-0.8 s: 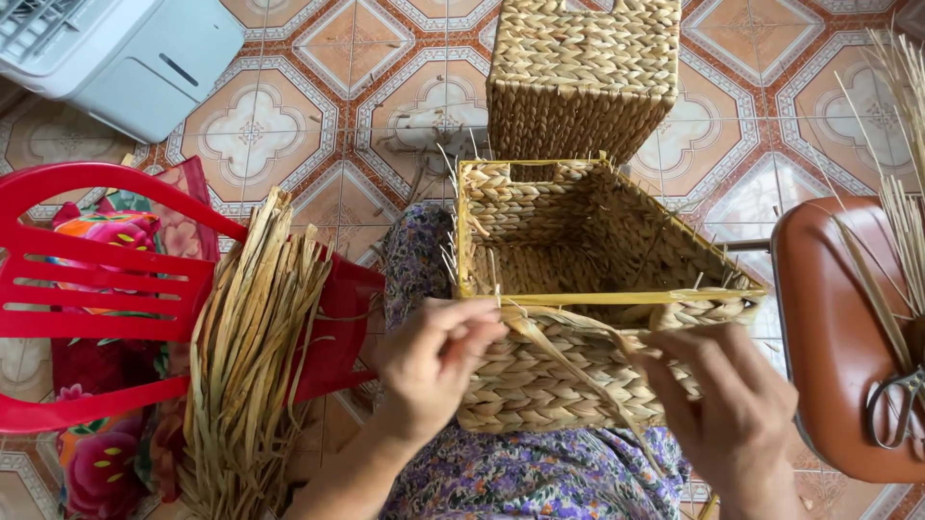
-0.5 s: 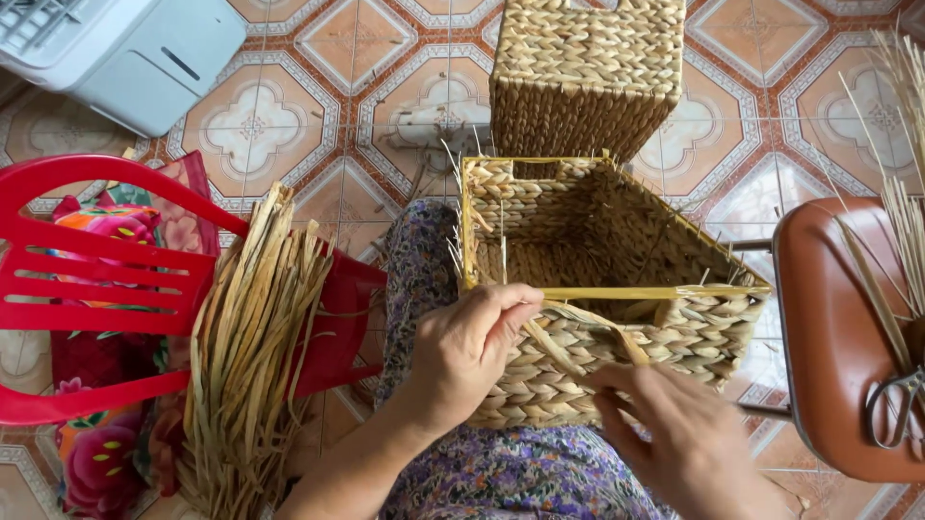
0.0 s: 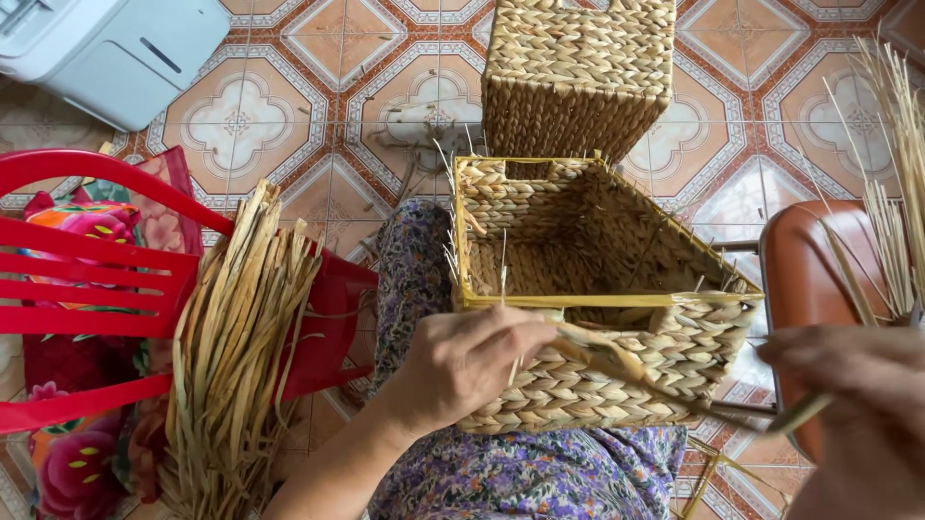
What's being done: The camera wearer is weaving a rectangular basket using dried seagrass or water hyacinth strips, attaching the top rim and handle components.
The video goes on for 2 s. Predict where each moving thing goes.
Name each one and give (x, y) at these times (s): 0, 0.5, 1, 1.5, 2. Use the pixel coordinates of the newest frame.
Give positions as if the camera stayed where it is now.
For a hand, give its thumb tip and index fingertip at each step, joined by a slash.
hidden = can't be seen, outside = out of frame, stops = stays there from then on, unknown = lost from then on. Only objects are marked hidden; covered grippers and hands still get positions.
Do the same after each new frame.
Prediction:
unfinished woven basket with yellow rim frame: (582, 296) (574, 280) (561, 268) (573, 266) (585, 270)
dried water hyacinth weaving strip: (679, 397) (597, 404) (603, 383) (576, 279) (621, 277)
left hand: (543, 340)/(549, 331) (529, 359)/(544, 351) (530, 357)/(537, 336) (533, 362)/(532, 346) (512, 317)/(512, 289)
right hand: (815, 364)/(807, 340) (648, 432)/(637, 420) (581, 271)/(547, 267) (626, 181)/(631, 194) (614, 286)/(595, 278)

